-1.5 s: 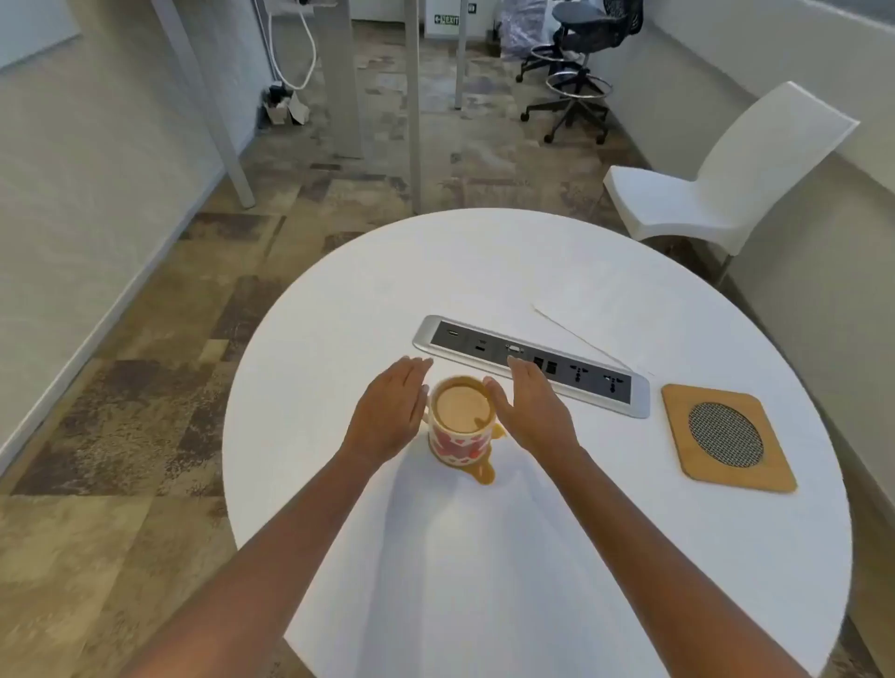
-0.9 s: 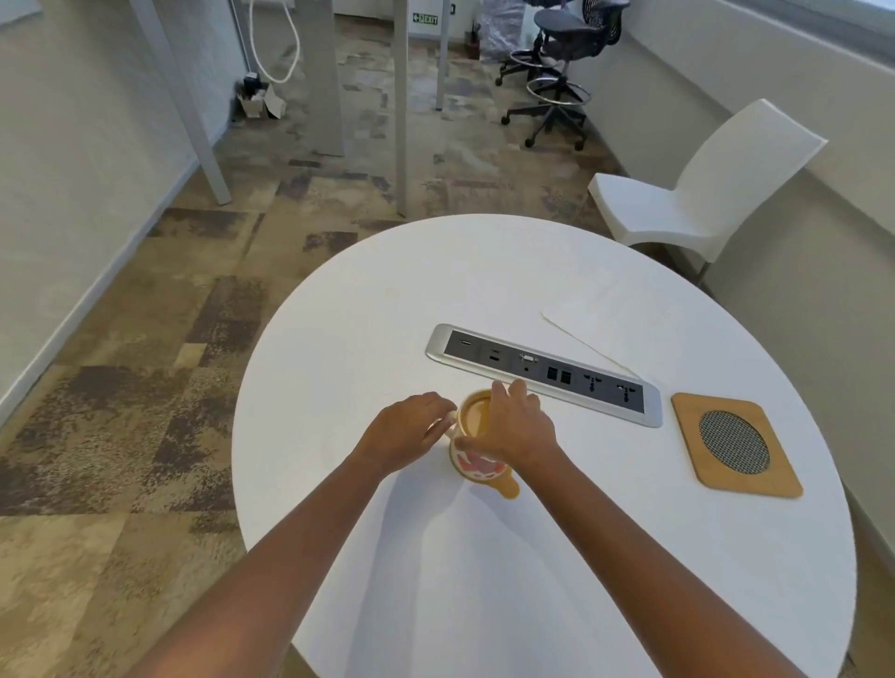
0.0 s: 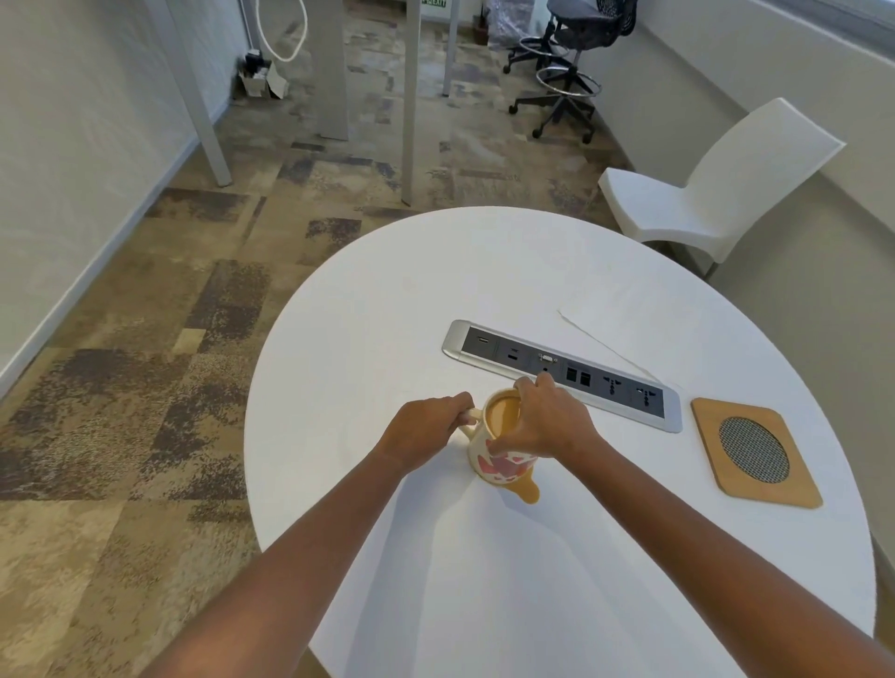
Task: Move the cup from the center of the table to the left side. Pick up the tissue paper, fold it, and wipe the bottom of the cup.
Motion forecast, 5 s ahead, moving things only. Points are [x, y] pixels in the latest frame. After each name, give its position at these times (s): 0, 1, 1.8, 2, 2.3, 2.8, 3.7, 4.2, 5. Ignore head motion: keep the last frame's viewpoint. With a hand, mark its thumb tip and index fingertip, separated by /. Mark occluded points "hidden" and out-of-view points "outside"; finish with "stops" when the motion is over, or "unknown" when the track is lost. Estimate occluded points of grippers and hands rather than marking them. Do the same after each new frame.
mug with red hearts: [502, 440] [418, 376] [413, 378] [421, 377] stops
white tissue paper: [638, 330] [638, 330] [638, 330] [638, 330] [638, 330] [638, 330] [638, 330] [642, 316] [660, 267]
left hand: [465, 406]/[462, 411] [377, 356]/[374, 359] [374, 360]/[373, 360] [377, 349]/[374, 328] [438, 327]/[438, 313] [571, 381]/[569, 363] [620, 391]/[610, 373] [624, 383]/[612, 377] [642, 289]/[585, 250]
right hand: [485, 450]/[514, 389] [399, 386]/[428, 335] [395, 390]/[420, 332] [392, 377]/[425, 319] [487, 369]/[496, 352] [643, 411]/[629, 405] [657, 373]/[659, 366] [670, 355]/[662, 356] [782, 244]/[768, 244]

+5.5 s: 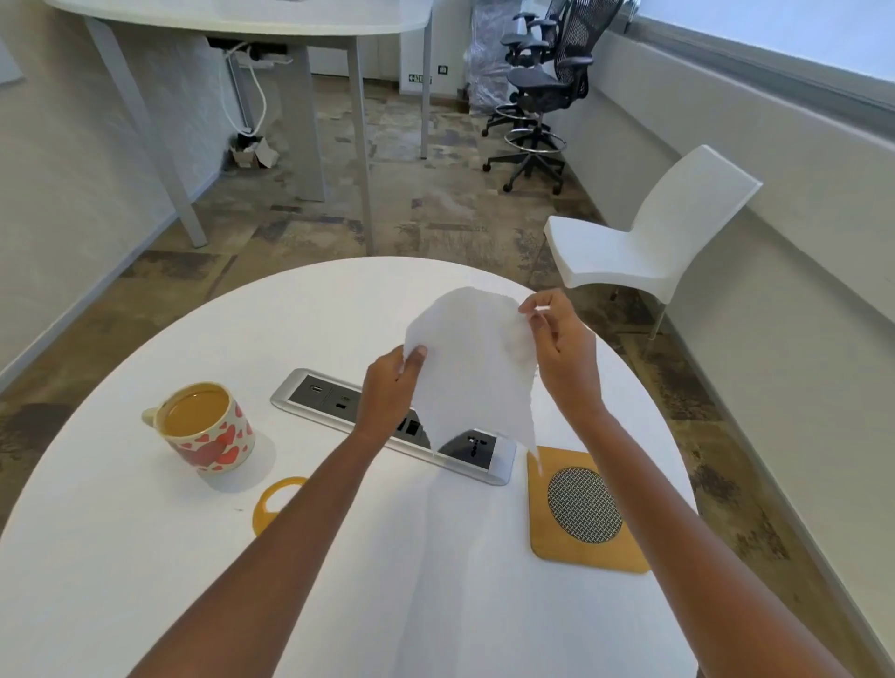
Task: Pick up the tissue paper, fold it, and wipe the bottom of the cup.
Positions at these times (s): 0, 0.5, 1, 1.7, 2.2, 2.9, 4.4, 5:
white tissue paper: [473, 368] [418, 425] [332, 485] [296, 493] [302, 516] [301, 507] [263, 423] [274, 415]
left hand: [421, 345]/[425, 364] [400, 374]/[417, 392] [307, 417]/[331, 402] [258, 491]/[266, 466] [255, 485]/[270, 483] [248, 484]/[265, 482] [170, 386]/[167, 428] [166, 382]/[172, 425]
right hand: [537, 315]/[520, 312] [406, 383]/[418, 344] [333, 408]/[350, 361] [295, 497]/[302, 482] [349, 500]/[323, 493] [302, 501]/[282, 490] [235, 378]/[205, 391] [255, 429]/[247, 424]

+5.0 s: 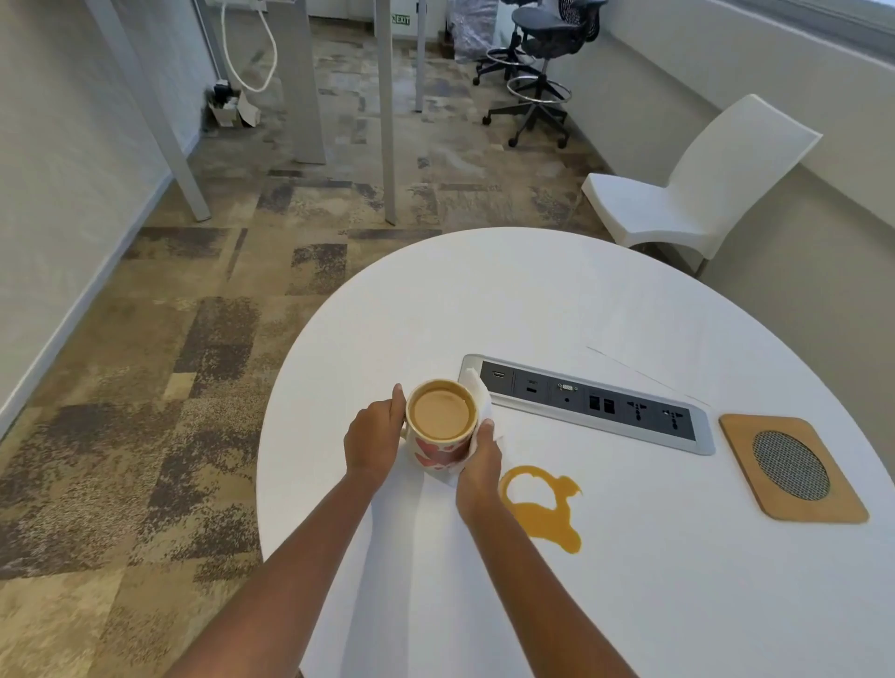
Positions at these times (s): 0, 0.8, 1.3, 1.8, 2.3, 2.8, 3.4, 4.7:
white tissue paper: [477, 405] [472, 448] [467, 448] [461, 447] [471, 426] [469, 383] [441, 376] [453, 461]
right hand: [483, 423]/[457, 417] [454, 463]/[474, 453] unknown

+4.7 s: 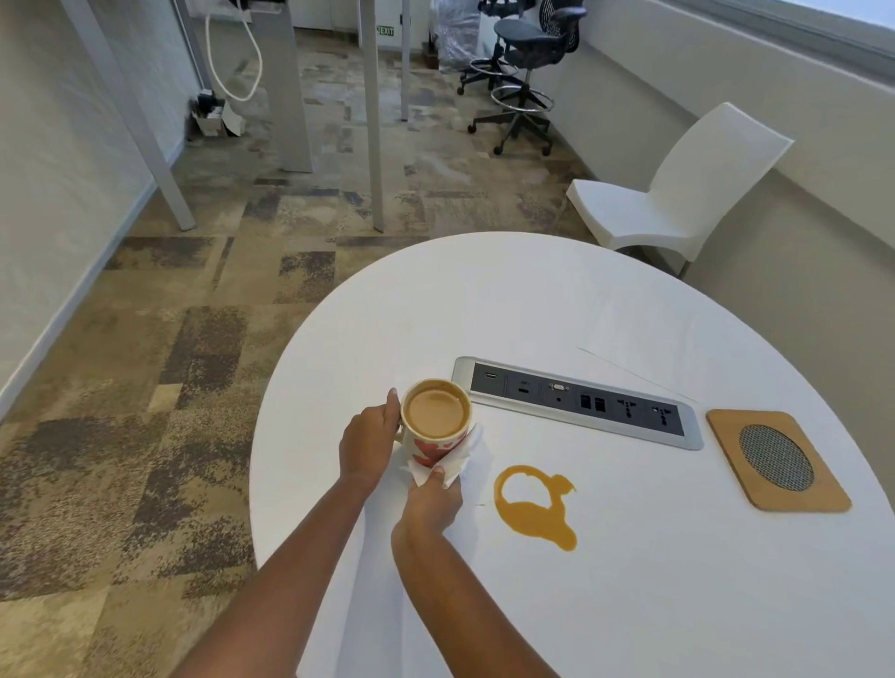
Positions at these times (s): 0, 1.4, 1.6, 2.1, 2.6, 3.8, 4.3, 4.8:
mug with red hearts: [435, 421] [436, 424] [432, 422] [450, 389] [480, 364] [458, 361] [477, 368] [485, 367]
white tissue paper: [447, 463] [505, 495] [507, 493] [493, 442] [448, 417] [481, 435] [441, 437] [426, 437]
left hand: [391, 389]/[398, 437] [405, 390]/[403, 418] [399, 390]/[397, 415] [414, 346]/[409, 369] [442, 316]/[435, 336] [421, 323]/[423, 334] [438, 327]/[433, 344] [447, 321]/[441, 336]
right hand: [442, 467]/[442, 462] [511, 498]/[513, 473] [511, 497]/[514, 469] [510, 410]/[487, 398] [482, 388]/[458, 363] [500, 383]/[476, 381] [479, 377]/[457, 364] [448, 398]/[425, 385]

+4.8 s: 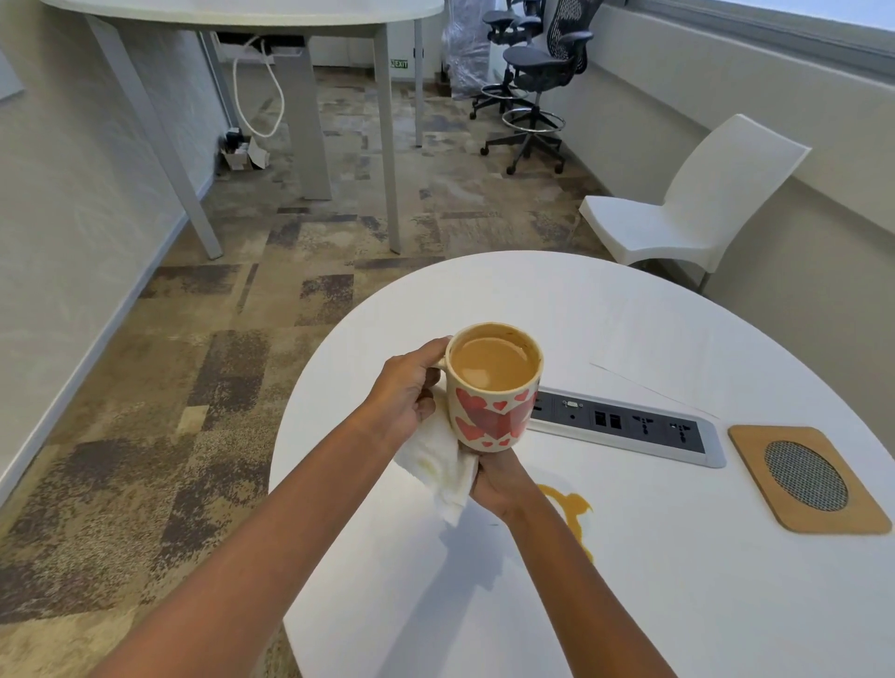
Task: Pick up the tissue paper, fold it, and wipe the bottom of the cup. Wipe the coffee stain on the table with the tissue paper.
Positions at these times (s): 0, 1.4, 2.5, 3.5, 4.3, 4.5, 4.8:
mug with red hearts: [492, 386] [451, 379] [414, 376] [422, 397] [442, 417] [444, 423] [448, 427]
white tissue paper: [438, 456] [527, 435] [480, 448] [444, 479] [491, 490] [530, 471] [547, 483]
left hand: [454, 341]/[448, 357] [414, 344]/[417, 349] [380, 355]/[380, 363] [389, 374]/[388, 384] [409, 392]/[406, 405] [412, 399]/[409, 413] [417, 404]/[418, 417]
right hand: [458, 416]/[435, 404] [557, 423]/[546, 409] [435, 446]/[442, 415] [407, 507]/[397, 468] [507, 452]/[476, 479] [560, 433]/[522, 447] [591, 447]/[542, 452]

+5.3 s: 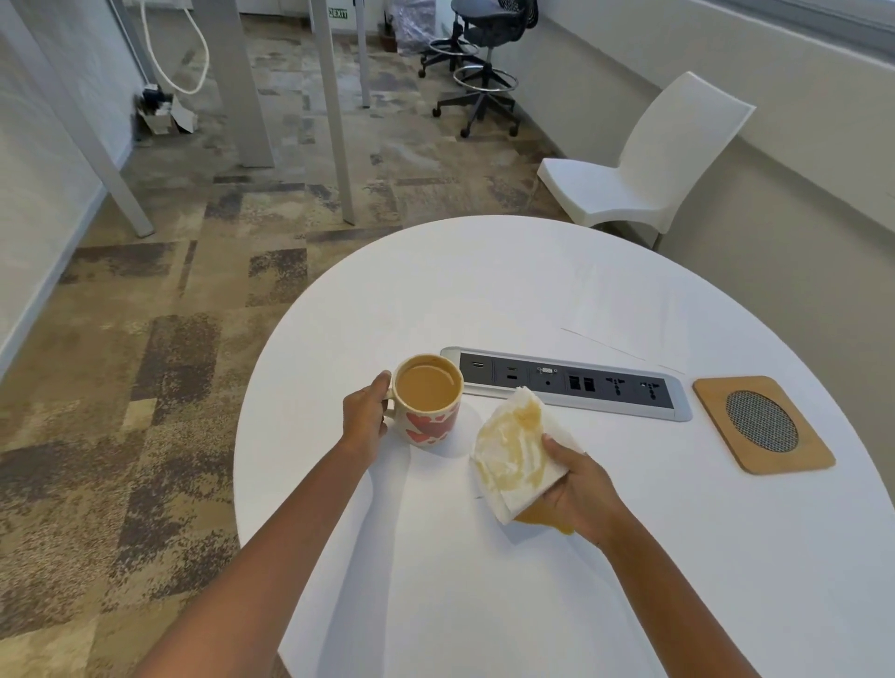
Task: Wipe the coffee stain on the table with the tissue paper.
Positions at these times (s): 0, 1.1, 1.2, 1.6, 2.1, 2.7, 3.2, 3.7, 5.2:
white tissue paper: [519, 454] [425, 477] [433, 473] [519, 438] [555, 446] [558, 454] [559, 460] [500, 452] [541, 520]
left hand: [387, 373]/[387, 397] [372, 471]/[366, 456] [384, 472]/[376, 457] [416, 473]/[406, 494] [433, 516]/[414, 507] [442, 539]/[419, 525] [444, 537]/[418, 521] [439, 543]/[415, 514] [432, 540]/[411, 504]
right hand: [538, 438]/[519, 431] [452, 496]/[403, 486] [466, 489]/[417, 484] [537, 472]/[499, 449] [544, 477]/[532, 448] [558, 489]/[542, 462] [552, 473]/[541, 467] [494, 484]/[475, 474] [568, 643]/[553, 607]

